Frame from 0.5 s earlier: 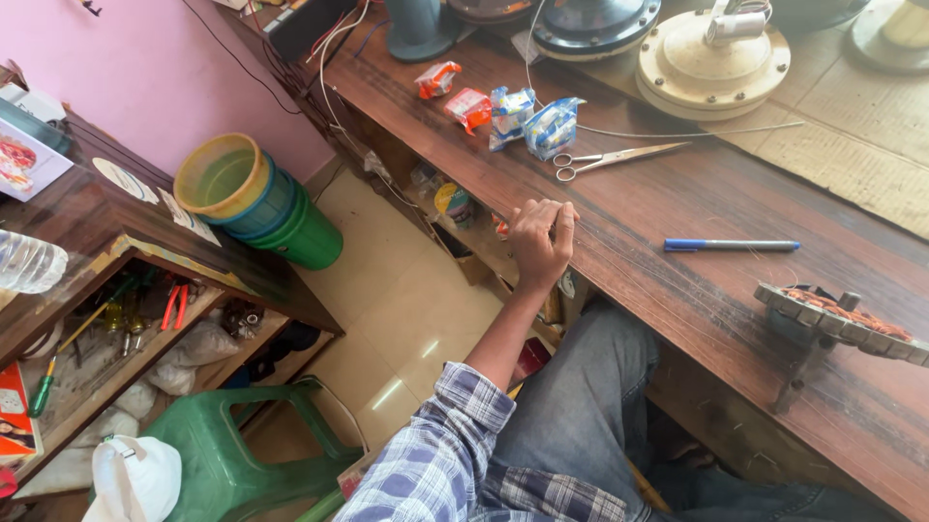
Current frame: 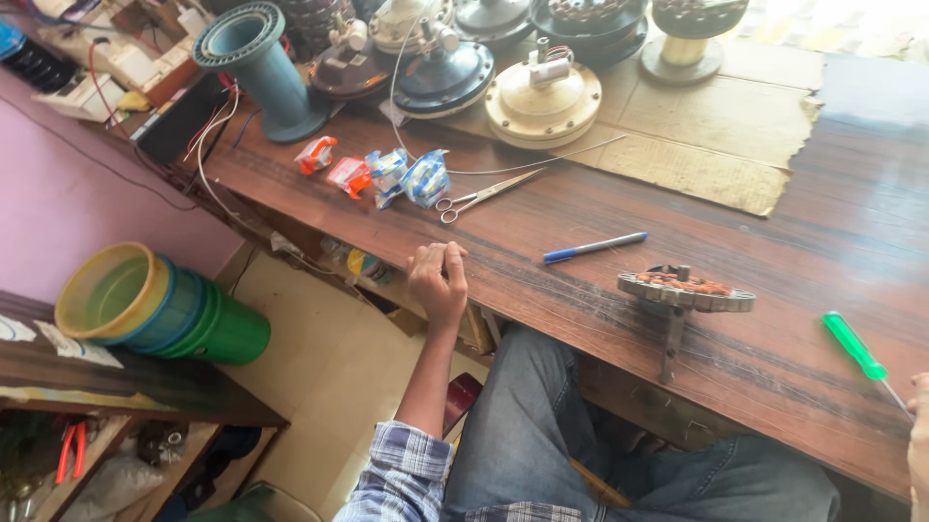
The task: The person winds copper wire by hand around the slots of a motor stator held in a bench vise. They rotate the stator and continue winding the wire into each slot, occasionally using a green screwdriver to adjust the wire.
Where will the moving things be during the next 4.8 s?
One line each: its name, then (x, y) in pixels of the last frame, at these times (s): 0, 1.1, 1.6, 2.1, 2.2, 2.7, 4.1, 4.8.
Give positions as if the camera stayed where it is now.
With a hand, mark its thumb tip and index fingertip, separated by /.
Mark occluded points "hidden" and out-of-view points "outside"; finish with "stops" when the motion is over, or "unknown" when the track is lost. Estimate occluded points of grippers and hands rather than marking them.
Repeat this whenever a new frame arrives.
right hand: outside/(909, 364) outside/(910, 356) (924, 353)/(906, 355) (927, 355)/(905, 355) (928, 356)/(906, 359) (928, 368)/(911, 378) (928, 380)/(922, 385) (919, 365)/(906, 372)

